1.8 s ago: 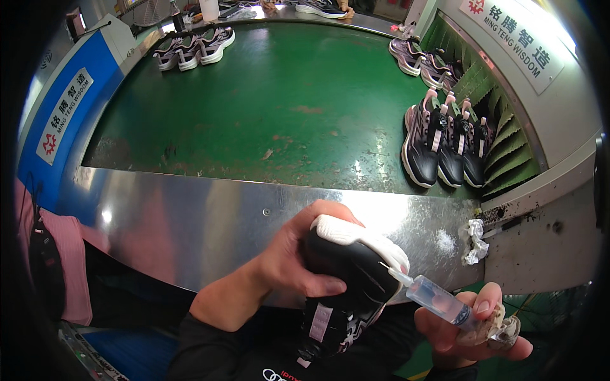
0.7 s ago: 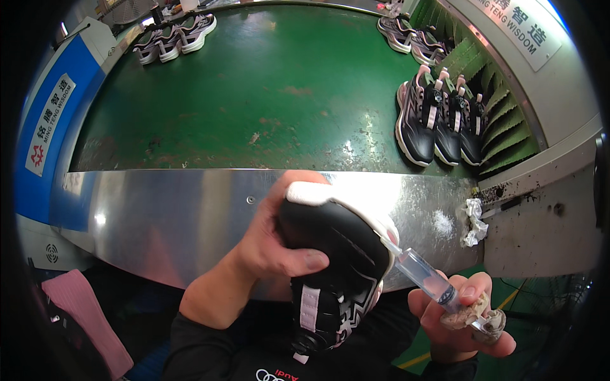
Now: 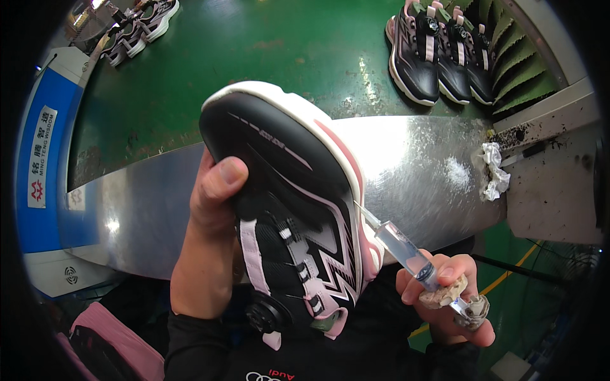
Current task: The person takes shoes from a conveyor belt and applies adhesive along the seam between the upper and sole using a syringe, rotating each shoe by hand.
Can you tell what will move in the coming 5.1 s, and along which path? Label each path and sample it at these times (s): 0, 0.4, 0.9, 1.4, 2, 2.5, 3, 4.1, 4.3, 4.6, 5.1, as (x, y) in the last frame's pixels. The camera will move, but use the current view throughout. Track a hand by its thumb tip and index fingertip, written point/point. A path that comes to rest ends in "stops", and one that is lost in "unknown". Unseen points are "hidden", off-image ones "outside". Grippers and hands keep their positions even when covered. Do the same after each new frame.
clear adhesive syringe: (412, 259) (401, 276) (400, 299) (403, 291) (391, 275) (384, 278) (388, 285) (442, 356) (449, 350) (446, 340) (435, 332)
black and pink sneaker: (291, 210) (287, 205) (281, 207) (264, 218) (240, 229) (255, 245) (295, 252) (337, 264) (348, 255) (345, 246) (356, 224)
left hand: (233, 165)/(267, 107) (209, 137)/(263, 113) (225, 118)/(260, 106) (225, 120)/(258, 117) (171, 200)/(189, 186) (185, 272)/(190, 242) (252, 333)/(252, 285) (365, 323)/(388, 293) (385, 311)/(404, 284) (394, 303)/(405, 239) (413, 286)/(431, 267)
right hand: (496, 343)/(438, 276) (478, 348)/(428, 290) (465, 357)/(426, 316) (461, 348)/(424, 305) (432, 348)/(406, 289) (416, 354)/(398, 292) (417, 362)/(400, 299) outside outside/(453, 379) outside/(436, 373) outside/(420, 356)

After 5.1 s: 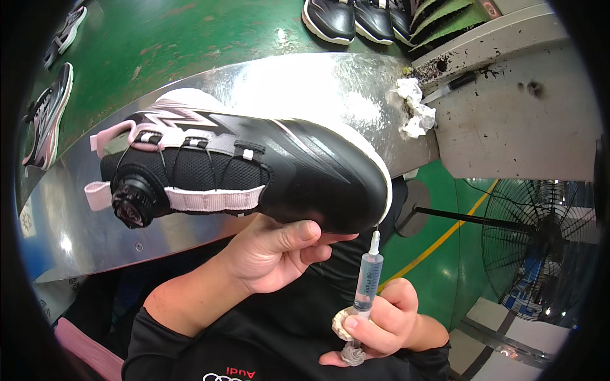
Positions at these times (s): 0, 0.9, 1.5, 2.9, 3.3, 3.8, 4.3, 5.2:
clear adhesive syringe: (366, 288) (397, 289) (355, 123) (350, 137) (364, 138) (378, 165) (394, 142) (241, 189)
black and pink sneaker: (243, 167) (252, 159) (222, 121) outside stops
black and pink sneaker: (48, 118) (48, 118) (48, 118) (68, 133) (151, 148) (148, 148) (188, 160) (212, 194)
left hand: (311, 228)/(332, 203) (304, 222)/(324, 201) (207, 208)/(219, 146) (29, 163)/(37, 190) (86, 199)/(100, 217) (116, 78)/(123, 83) (115, 128)/(138, 55) (153, 231)/(127, 106)
right hand: (322, 352)/(348, 318) (331, 345)/(377, 317) (321, 179)/(356, 127) (320, 176)/(354, 129) (331, 187)/(365, 137) (359, 213)/(381, 151) (494, 288)/(419, 141) unknown

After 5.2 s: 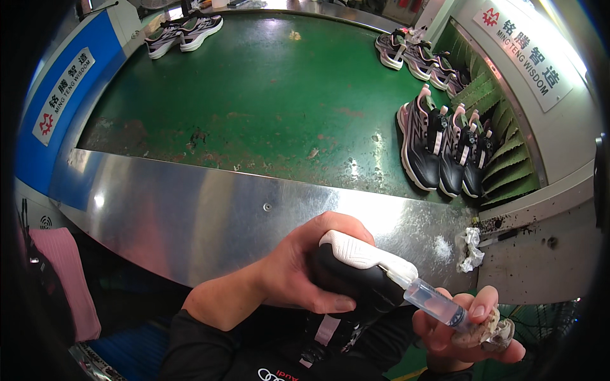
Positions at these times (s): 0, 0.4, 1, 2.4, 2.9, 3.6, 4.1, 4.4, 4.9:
clear adhesive syringe: (442, 308) (442, 308) (433, 306) (408, 294) (393, 309) (389, 328) (388, 319) (384, 309) (373, 310)
black and pink sneaker: (355, 291) (355, 289) (348, 286) (319, 251) (316, 244) (306, 249) (279, 258) (281, 258) (276, 263)
left hand: (347, 310)/(365, 239) (349, 308)/(361, 235) (345, 300)/(350, 221) (313, 219)/(331, 173) (286, 181)/(325, 172) (292, 162)/(321, 166) (255, 169)/(273, 172) (233, 198)/(259, 206) (231, 252)/(247, 241)
right hand: (521, 346)/(479, 312) (517, 356)/(478, 317) (503, 363)/(466, 320) (448, 337)/(424, 310) (446, 361)/(408, 321) (438, 371)/(408, 340) (431, 367)/(403, 329) (420, 366)/(396, 320) (396, 373)/(383, 321)

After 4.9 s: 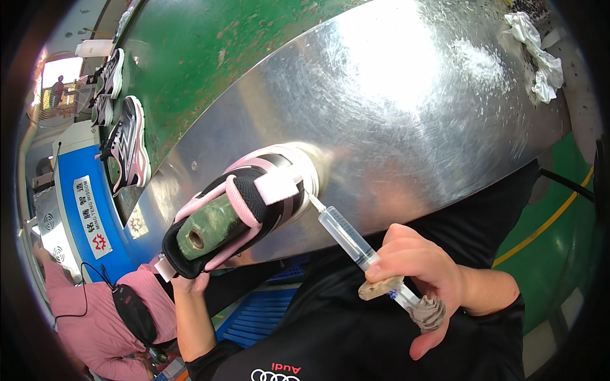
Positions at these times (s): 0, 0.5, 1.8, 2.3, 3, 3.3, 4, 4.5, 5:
clear adhesive syringe: (358, 248) (357, 259) (449, 372) (474, 357) (455, 338) (451, 334) (447, 328) (489, 245) (415, 181)
black and pink sneaker: (243, 210) (255, 226) (303, 231) (325, 223) (324, 196) (318, 187) (317, 173) (229, 231) (243, 202)
left hand: (186, 232)/(209, 204) (235, 295)/(239, 255) (356, 310)/(379, 259) (388, 284)/(403, 249) (395, 285)/(407, 257) (388, 283)/(425, 247) (385, 280)/(441, 231) (230, 307)/(247, 265) (165, 213)/(176, 197)
right hand: (408, 363)/(369, 275) (398, 375)/(363, 288) unknown

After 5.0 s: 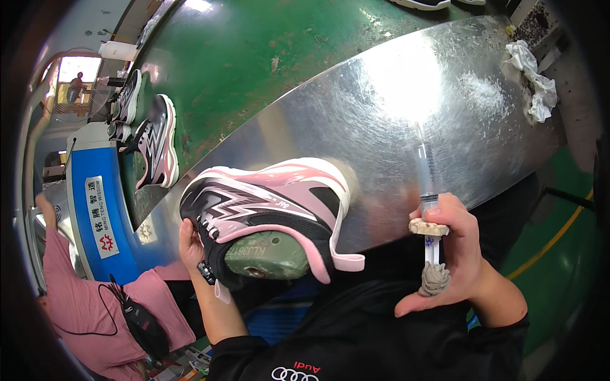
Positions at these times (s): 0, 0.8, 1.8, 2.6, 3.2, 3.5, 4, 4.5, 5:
clear adhesive syringe: (429, 195) (381, 160) (477, 124) (477, 126) (474, 131) (474, 132) (490, 145) (506, 191) (489, 256)
black and pink sneaker: (265, 217) (264, 221) (302, 188) outside stops
black and pink sneaker: (156, 143) (156, 143) (156, 143) (156, 143) (161, 140) (166, 182) (255, 186) (263, 172) (284, 209)
left hand: (185, 222)/(198, 208) (182, 219)/(210, 202) (261, 296)/(276, 233) (144, 190)/(165, 186) (141, 180)/(147, 182) (124, 207)/(142, 224) (187, 214)/(200, 212) (194, 120)/(210, 117) (184, 211)/(203, 133)
right hand: (394, 307)/(428, 215) (375, 308)/(392, 161) (435, 222)/(477, 127) (435, 218)/(477, 128) (435, 210)/(476, 126) (431, 209)/(474, 128) (457, 227)/(485, 133) (487, 271)/(510, 156) unknown

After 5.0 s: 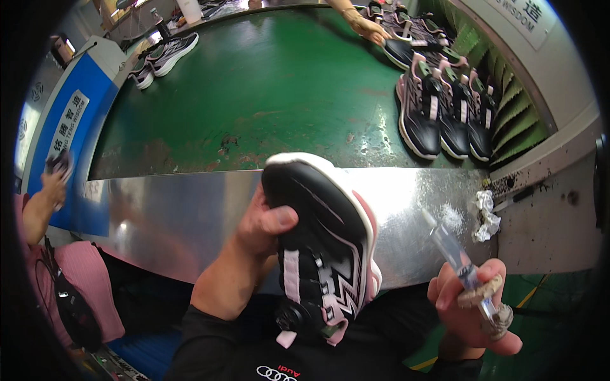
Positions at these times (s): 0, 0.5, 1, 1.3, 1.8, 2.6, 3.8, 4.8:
clear adhesive syringe: (461, 265) (432, 286) (421, 283) (419, 282) (420, 276) (402, 277) (391, 322) (384, 311)
black and pink sneaker: (322, 246) (338, 266) (343, 272) (341, 269) (327, 264) (306, 238) (305, 238) (280, 256)
left hand: (291, 217)/(312, 169) (313, 282)/(316, 198) (319, 288)/(323, 211) (314, 287)/(317, 205) (302, 263)/(304, 185) (270, 200)/(299, 163) (268, 156)/(299, 156) (228, 184)/(257, 189)
right hand: (498, 321)/(480, 273) (535, 334)/(482, 283) (533, 330)/(469, 283) (533, 333)/(465, 287) (516, 315)/(456, 286) (481, 333)/(422, 286) (444, 371)/(411, 333) (420, 372)/(397, 324)

